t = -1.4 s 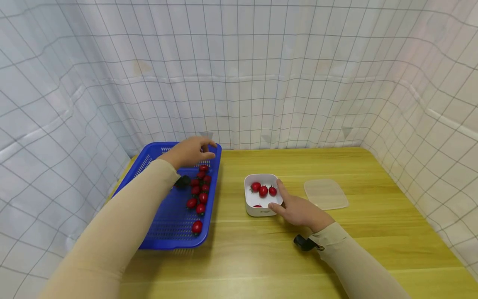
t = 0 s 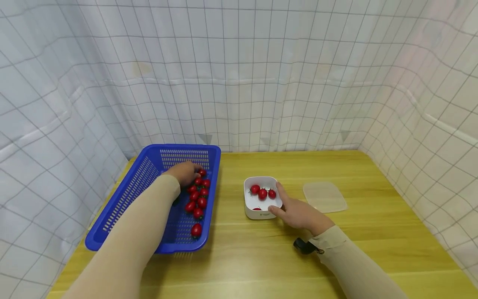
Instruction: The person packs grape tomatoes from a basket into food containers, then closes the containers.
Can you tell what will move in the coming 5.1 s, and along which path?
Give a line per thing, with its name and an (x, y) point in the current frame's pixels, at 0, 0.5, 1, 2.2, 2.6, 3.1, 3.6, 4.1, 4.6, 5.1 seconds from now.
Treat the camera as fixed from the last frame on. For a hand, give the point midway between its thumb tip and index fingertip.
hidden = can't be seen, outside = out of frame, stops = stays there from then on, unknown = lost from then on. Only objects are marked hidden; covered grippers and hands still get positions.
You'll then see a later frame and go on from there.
red grape tomato: (202, 173) (202, 173) (202, 173) (205, 152) (228, 160) (247, 172) (254, 176) (256, 177) (258, 178) (250, 200)
left hand: (194, 174) (194, 174) (194, 174) (198, 154) (220, 161) (238, 174) (245, 178) (248, 179) stops

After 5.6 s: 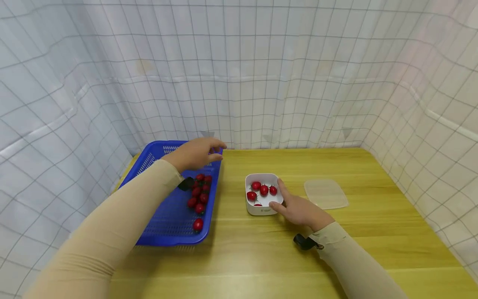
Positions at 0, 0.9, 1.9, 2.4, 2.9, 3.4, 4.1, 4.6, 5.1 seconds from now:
red grape tomato: hidden (182, 182) (184, 181) (184, 181) (184, 181) (184, 181) (182, 174) (184, 158) (212, 155)
left hand: (217, 154) (174, 182) (176, 184) (177, 184) (177, 184) (177, 184) (176, 177) (179, 161) (206, 160)

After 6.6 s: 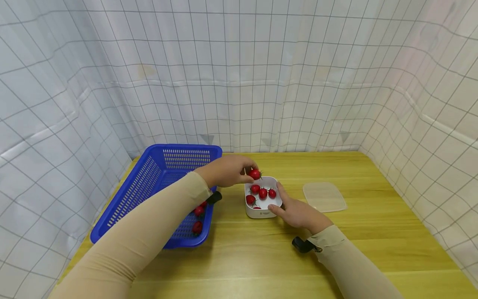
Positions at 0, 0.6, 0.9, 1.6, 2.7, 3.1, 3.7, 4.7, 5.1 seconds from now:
red grape tomato: (255, 174) (258, 175) (270, 203) stops
left hand: (248, 178) (250, 178) (251, 176) (217, 157) (196, 180) stops

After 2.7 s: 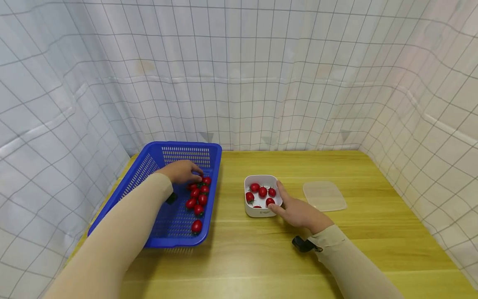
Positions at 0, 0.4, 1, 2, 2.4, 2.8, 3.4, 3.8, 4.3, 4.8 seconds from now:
red grape tomato: (199, 179) (199, 178) (199, 179) (199, 178) (199, 178) (199, 178) (198, 179) (197, 172) (198, 156) (222, 160)
left hand: (195, 178) (192, 179) (192, 180) (192, 180) (192, 180) (192, 180) (192, 180) (190, 174) (191, 157) (215, 160)

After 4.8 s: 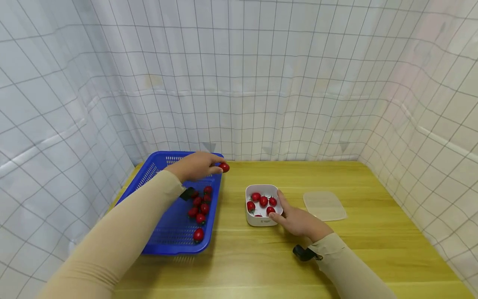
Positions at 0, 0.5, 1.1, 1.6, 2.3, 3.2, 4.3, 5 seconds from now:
red grape tomato: (224, 168) (245, 176) (255, 183) (258, 186) (259, 187) (261, 210) stops
left hand: (218, 168) (238, 178) (249, 187) (252, 187) (253, 188) (230, 169) (202, 188) (204, 189)

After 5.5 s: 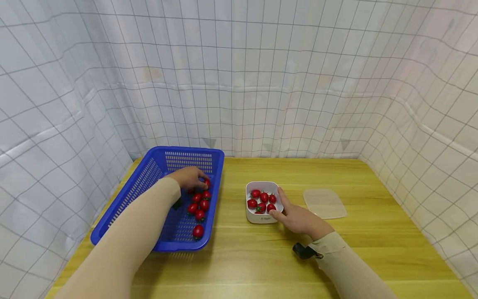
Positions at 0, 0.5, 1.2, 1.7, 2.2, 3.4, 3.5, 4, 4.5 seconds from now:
red grape tomato: (207, 184) (207, 184) (207, 184) (207, 184) (206, 167) (249, 172) (251, 173) (257, 178) (260, 179)
left hand: (201, 185) (200, 185) (200, 185) (201, 184) (202, 169) (244, 173) (246, 174) (252, 180) (254, 180)

